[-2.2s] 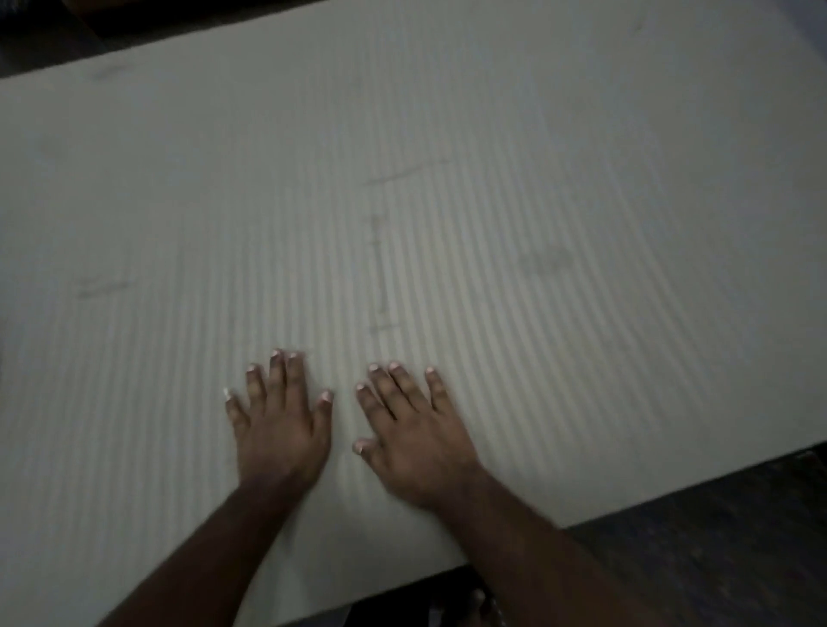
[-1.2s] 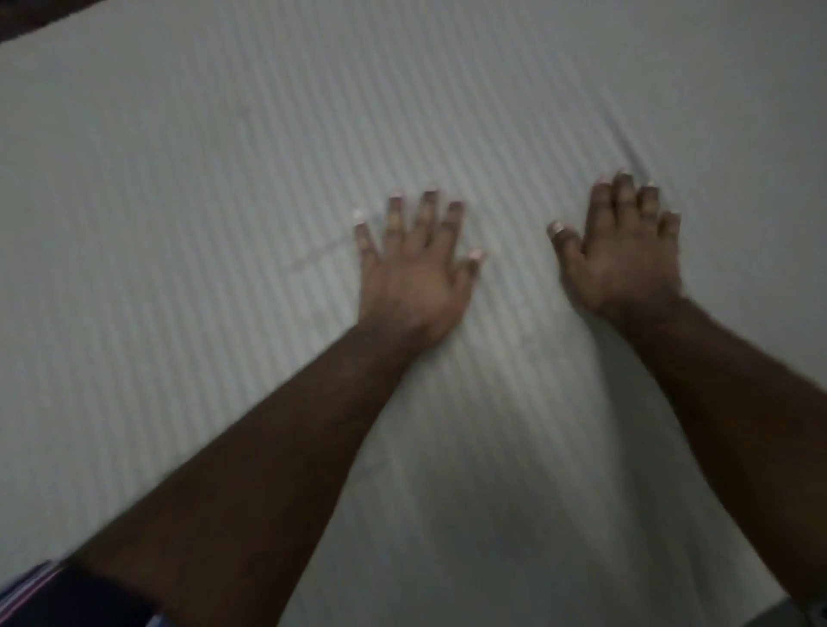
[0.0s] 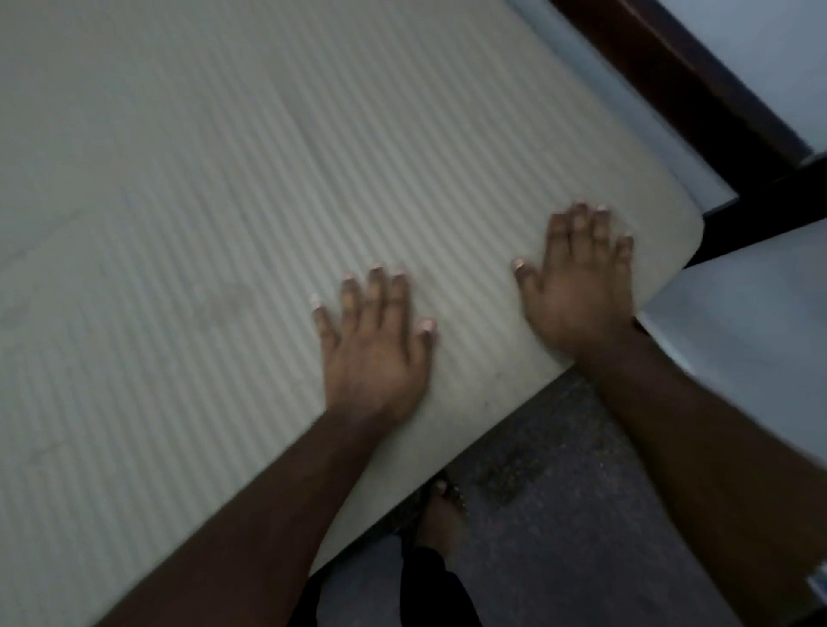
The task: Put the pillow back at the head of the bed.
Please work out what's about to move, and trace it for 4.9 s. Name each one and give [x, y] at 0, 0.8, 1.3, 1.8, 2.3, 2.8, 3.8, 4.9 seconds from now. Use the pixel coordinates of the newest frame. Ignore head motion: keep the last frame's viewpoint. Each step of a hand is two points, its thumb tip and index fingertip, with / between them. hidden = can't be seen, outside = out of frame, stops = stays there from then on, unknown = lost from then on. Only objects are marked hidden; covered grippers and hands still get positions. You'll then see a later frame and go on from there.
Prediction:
left hand: [423, 323]/[394, 276] [281, 219]/[242, 203] [234, 155]/[205, 142] [312, 57]/[280, 27] [271, 43]/[224, 34] [389, 64]/[353, 46] [373, 242]/[336, 214] [322, 448]/[279, 410]
right hand: [520, 261]/[563, 218] [317, 279]/[309, 237] [382, 120]/[404, 75] [347, 2]/outside [293, 16]/outside [423, 48]/[438, 7] [464, 220]/[480, 172] [408, 379]/[408, 322]

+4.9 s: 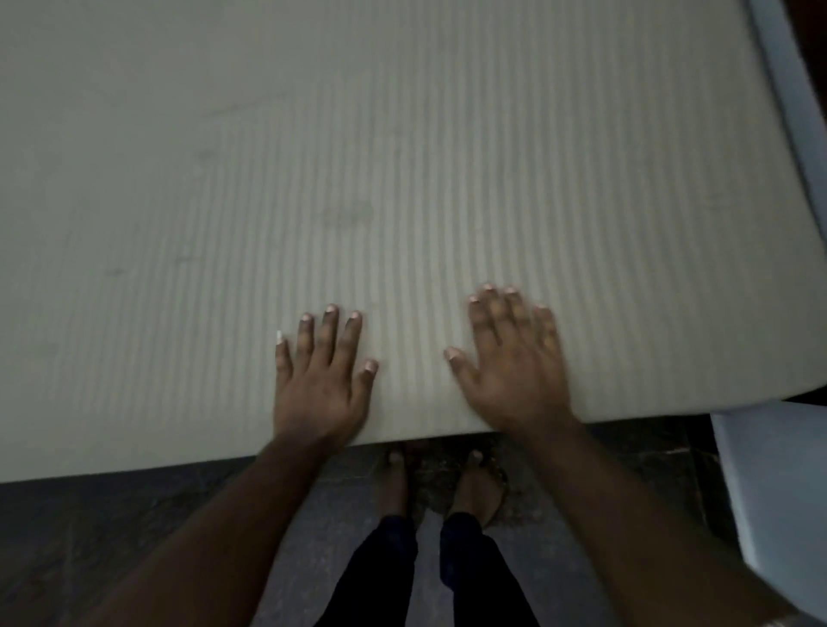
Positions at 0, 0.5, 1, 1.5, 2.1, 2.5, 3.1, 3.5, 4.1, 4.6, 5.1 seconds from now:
left hand: [364, 362]/[348, 317] [135, 434]/[95, 355] unknown
right hand: [458, 350]/[484, 303] [309, 427]/[338, 334] unknown

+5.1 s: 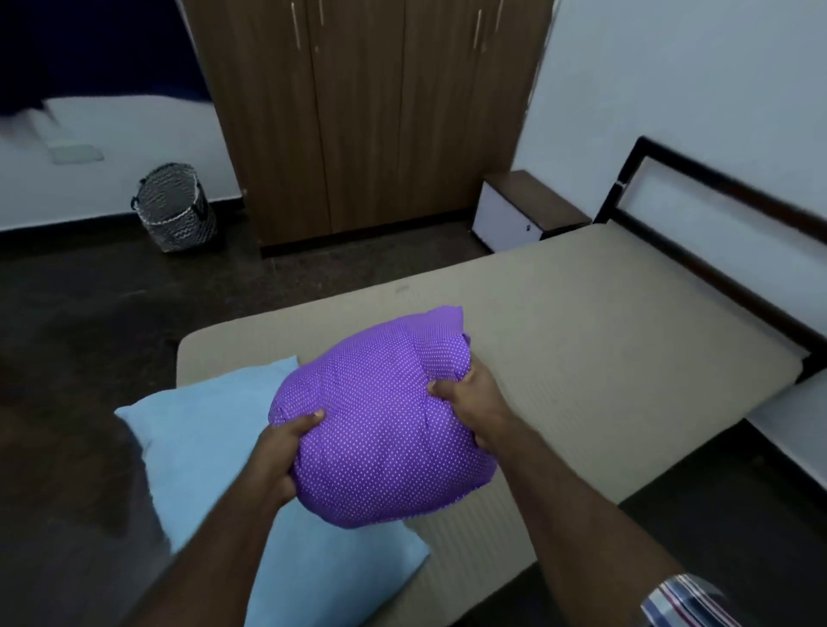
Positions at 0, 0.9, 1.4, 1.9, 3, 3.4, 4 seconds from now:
purple polka-dot pillow: [379, 414] [601, 362] [663, 300] [705, 284] [647, 221] [618, 247] [627, 227]
left hand: [330, 415]/[314, 412] [634, 375]/[612, 351] [695, 282]/[685, 262] [766, 256]/[754, 239] [697, 225]/[682, 218] [663, 249]/[640, 260] [663, 243]/[649, 246]
right hand: [429, 385]/[436, 354] [761, 357]/[761, 329] [807, 273]/[805, 264] outside/[825, 248] [745, 181]/[735, 173] [691, 222]/[685, 222] [705, 226]/[716, 209]

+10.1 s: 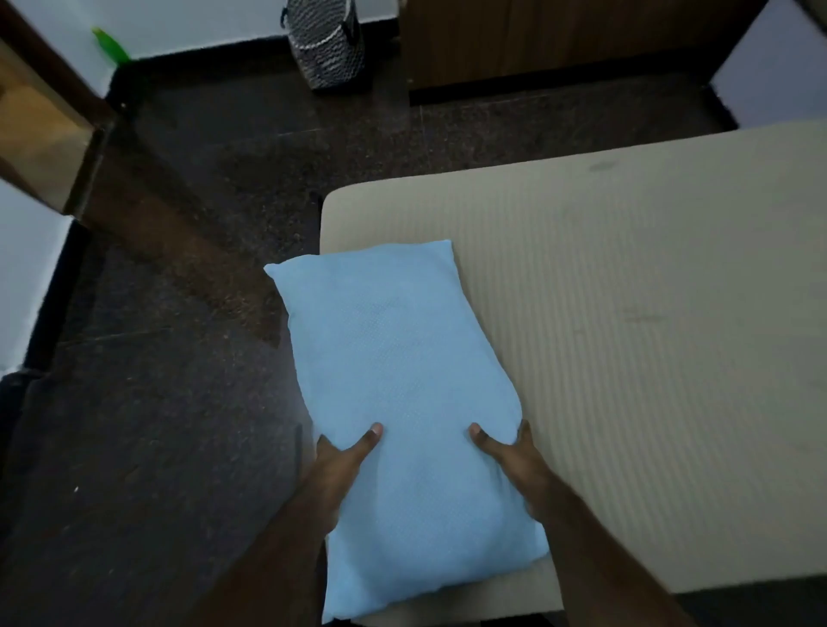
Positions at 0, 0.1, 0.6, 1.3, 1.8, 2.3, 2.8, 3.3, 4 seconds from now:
light blue pillow: [411, 414] [399, 419] [353, 394] outside outside outside outside outside outside
left hand: [379, 422]/[326, 431] [368, 423]/[329, 419] [239, 475]/[254, 409] outside/[486, 552] outside outside outside outside outside
right hand: [467, 426]/[500, 413] [445, 434]/[478, 414] [361, 589]/[491, 499] outside unknown

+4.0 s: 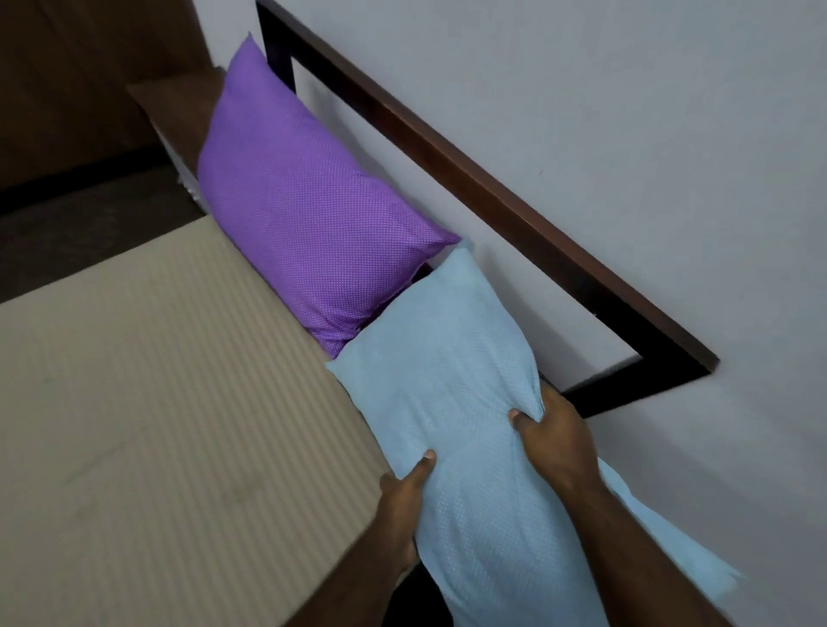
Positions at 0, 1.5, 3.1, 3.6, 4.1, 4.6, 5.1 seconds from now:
purple polka-dot pillow: [308, 209] [291, 188] [325, 270] stops
light blue pillow: [481, 446] [414, 322] hidden [423, 358] [420, 372] [434, 385] [445, 434]
left hand: [437, 447]/[416, 462] [300, 281]/[292, 293] unknown
right hand: [511, 410]/[522, 384] [358, 211]/[374, 181] unknown

